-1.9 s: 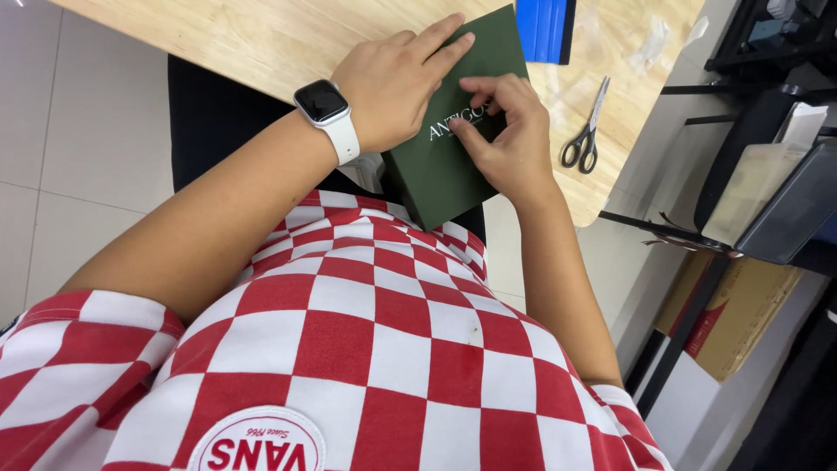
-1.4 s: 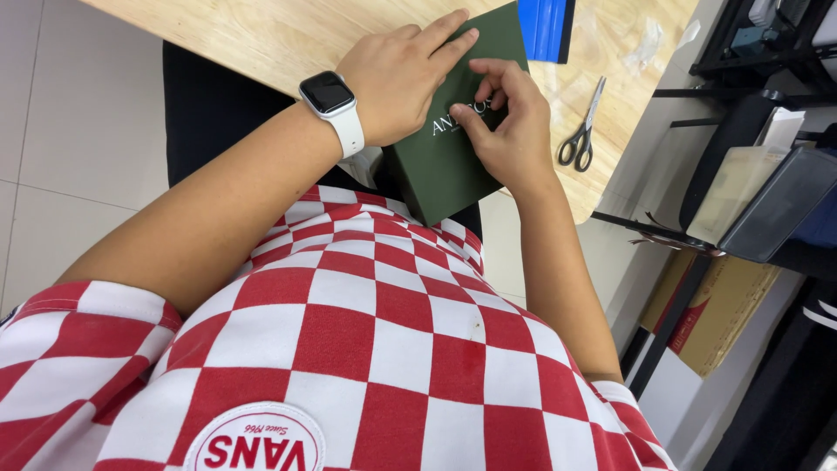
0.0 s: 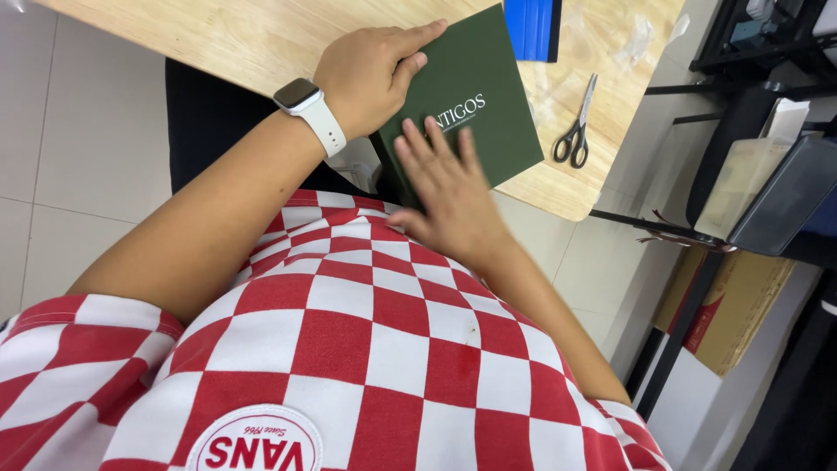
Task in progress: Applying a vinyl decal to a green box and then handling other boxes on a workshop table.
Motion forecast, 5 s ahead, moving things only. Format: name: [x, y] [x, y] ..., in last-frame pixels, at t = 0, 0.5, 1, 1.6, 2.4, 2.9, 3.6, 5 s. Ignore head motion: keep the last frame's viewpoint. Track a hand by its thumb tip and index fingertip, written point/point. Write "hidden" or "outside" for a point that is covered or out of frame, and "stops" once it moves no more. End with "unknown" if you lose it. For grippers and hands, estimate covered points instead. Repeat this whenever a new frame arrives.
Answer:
left hand: [418, 56]/[444, 24] [418, 54]/[442, 22] [412, 52]/[439, 21] [417, 52]/[444, 20] [420, 53]/[445, 22] [418, 52]/[445, 21] [446, 118]/[444, 20] [429, 130]/[443, 19]
right hand: [395, 202]/[413, 129] [516, 114]/[552, 63] [469, 115]/[517, 50] [428, 113]/[488, 51] [431, 122]/[489, 53] [399, 194]/[418, 126] [486, 127]/[549, 78] [477, 130]/[532, 81]

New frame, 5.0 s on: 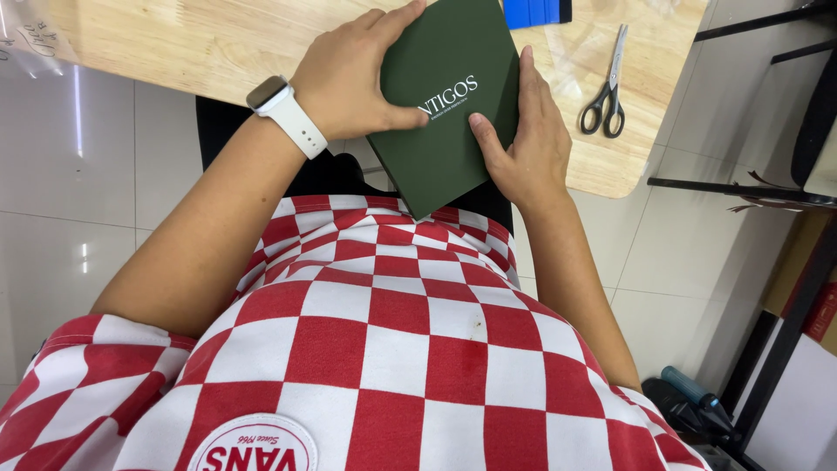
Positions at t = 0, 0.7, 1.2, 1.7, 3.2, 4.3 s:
dark green ANTIGOS box: [446, 102] [443, 101] [444, 100] [448, 100] outside outside
left hand: [424, 121]/[423, 1] [438, 142]/[419, 3] [458, 96]/[420, 6] [353, 17]/[331, 3] outside outside
right hand: [476, 114]/[530, 49] [475, 115]/[529, 49] [476, 115]/[529, 49] [414, 170]/[434, 96] [451, 14]/outside outside

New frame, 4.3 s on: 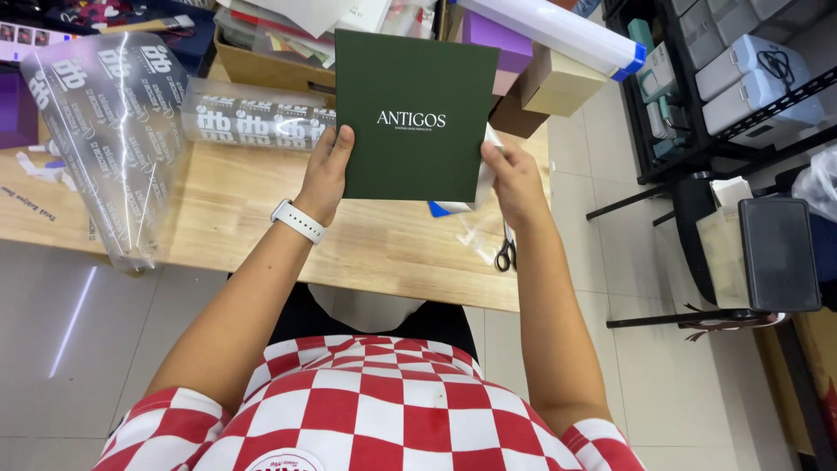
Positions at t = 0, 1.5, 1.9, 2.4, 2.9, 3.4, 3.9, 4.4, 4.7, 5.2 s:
dark green ANTIGOS box: [412, 119] [355, 157] [387, 181] [404, 204] [406, 205] [414, 204] stops
large white dti box: [307, 10] [307, 10] [307, 10] outside outside outside outside outside outside outside
cream ribbon: [485, 167] [555, 190] [458, 207] [392, 267] [394, 269] [397, 268] [401, 262] stops
left hand: [348, 115]/[355, 140] [327, 181]/[314, 156] [357, 195]/[347, 173] outside outside outside outside outside outside outside
right hand: [483, 144]/[478, 129] [595, 194]/[595, 191] [445, 226]/[461, 186] [435, 231]/[433, 221] [436, 230]/[434, 223] [443, 226]/[438, 220] [448, 224]/[443, 214] stops

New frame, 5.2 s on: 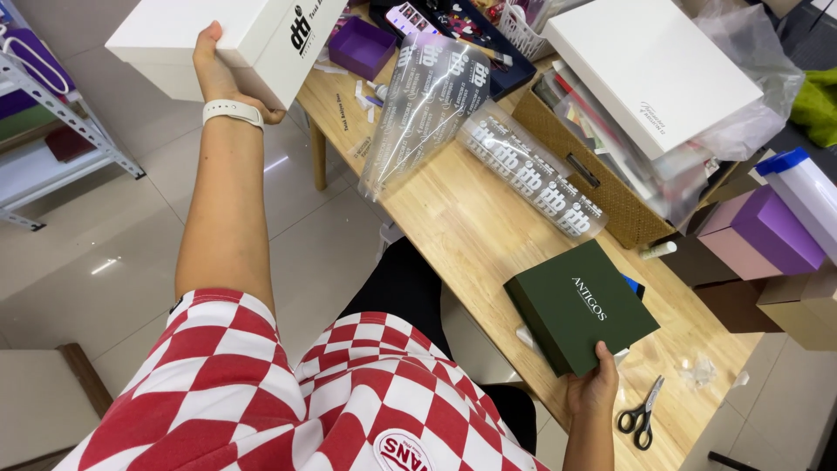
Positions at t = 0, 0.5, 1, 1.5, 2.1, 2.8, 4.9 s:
large white dti box: [229, 37] [269, 22] outside [576, 34] [588, 61] [674, 83] hidden
cream ribbon: [526, 338] [525, 337] [525, 337] [525, 335] [529, 336] [528, 342] [660, 178]
left hand: [224, 29]/[240, 60] [266, 35]/[273, 63] [365, 12]/[378, 4] [473, 15]/[485, 19] [482, 30]/[501, 21] [615, 33]/[606, 48] unknown
right hand: [599, 343]/[600, 327] [599, 342]/[597, 329] [598, 343]/[593, 332] [600, 341]/[592, 330] [600, 341]/[593, 330] [594, 351]/[587, 340] [573, 395]/[570, 388]

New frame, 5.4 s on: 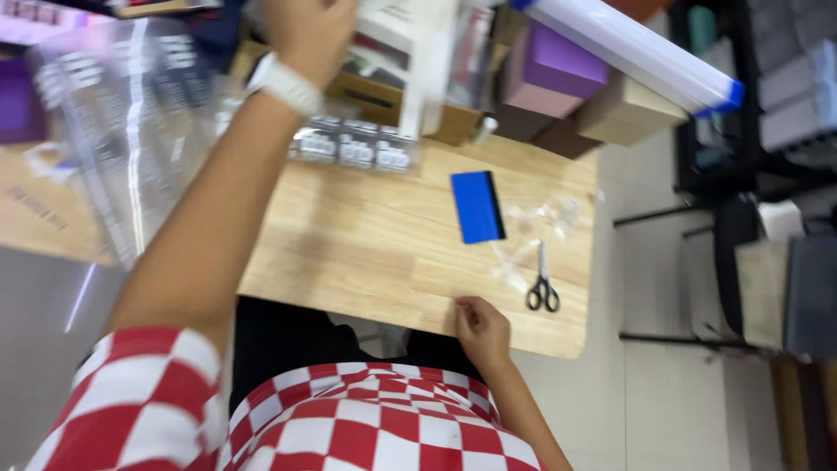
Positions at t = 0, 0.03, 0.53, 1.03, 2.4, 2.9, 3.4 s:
cream ribbon: [426, 68] [426, 68] [426, 68] [426, 68] [426, 68] [414, 8] [418, 12]
right hand: [459, 310]/[457, 303] [459, 309]/[457, 302] [453, 294]/[454, 287] [459, 299]/[460, 301] [452, 245]/[458, 258] outside outside

